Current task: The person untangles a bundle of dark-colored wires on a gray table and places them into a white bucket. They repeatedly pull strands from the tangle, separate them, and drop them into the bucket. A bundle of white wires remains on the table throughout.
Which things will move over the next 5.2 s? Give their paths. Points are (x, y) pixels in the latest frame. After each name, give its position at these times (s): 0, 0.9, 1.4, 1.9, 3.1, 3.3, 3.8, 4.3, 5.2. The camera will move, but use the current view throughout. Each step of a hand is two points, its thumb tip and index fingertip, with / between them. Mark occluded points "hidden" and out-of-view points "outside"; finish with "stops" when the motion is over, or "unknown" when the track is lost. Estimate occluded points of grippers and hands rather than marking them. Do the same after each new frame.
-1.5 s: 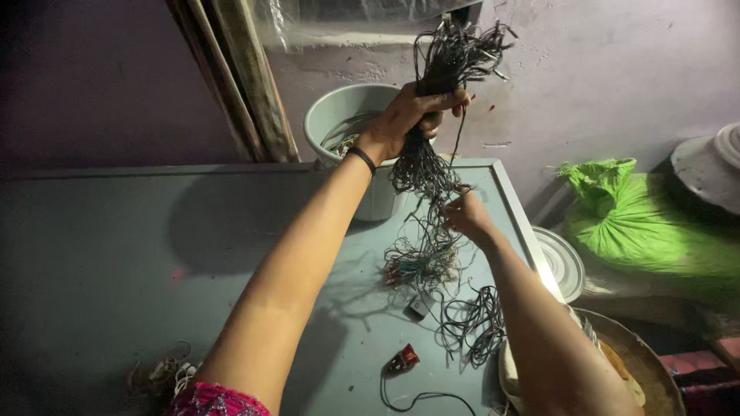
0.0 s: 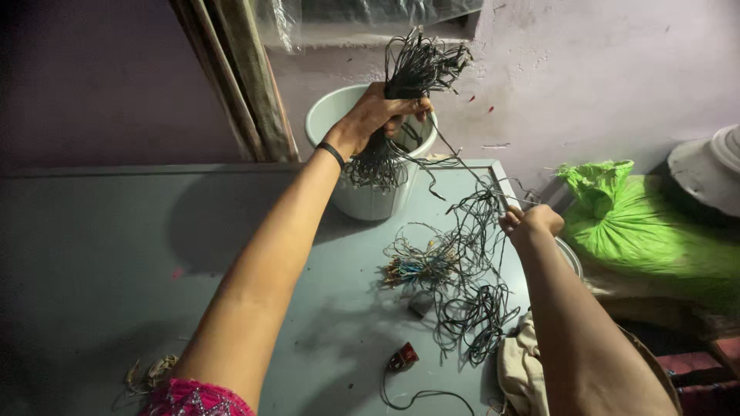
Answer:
bundle of black wires: (400, 110) (414, 115) (391, 125) (389, 117) (412, 125) (397, 119) (391, 124) (400, 131) (430, 156)
left hand: (423, 104)/(423, 113) (429, 125)/(436, 130) (419, 112)/(415, 126) (415, 98)/(413, 111) (434, 97)/(435, 111) (414, 92)/(413, 100) (404, 95)/(400, 104) (409, 103)/(411, 119) (443, 148)/(447, 151)
right hand: (541, 213)/(525, 217) (433, 219)/(429, 215) (470, 199)/(469, 193) (494, 190)/(493, 200) (440, 212)/(438, 214) (464, 197)/(458, 204) (483, 179)/(475, 179) (470, 186)/(462, 189) (416, 171)/(415, 168)

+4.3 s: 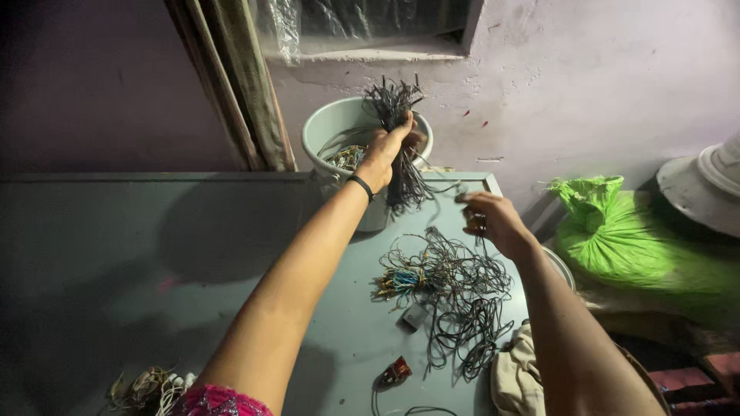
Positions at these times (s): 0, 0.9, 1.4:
bundle of black wires: (400, 143) (430, 169) (407, 149)
left hand: (410, 117)/(411, 133) (442, 161)/(446, 165) (419, 131)/(423, 146)
right hand: (469, 199)/(460, 202) (416, 184)/(415, 181) (452, 202)/(438, 217)

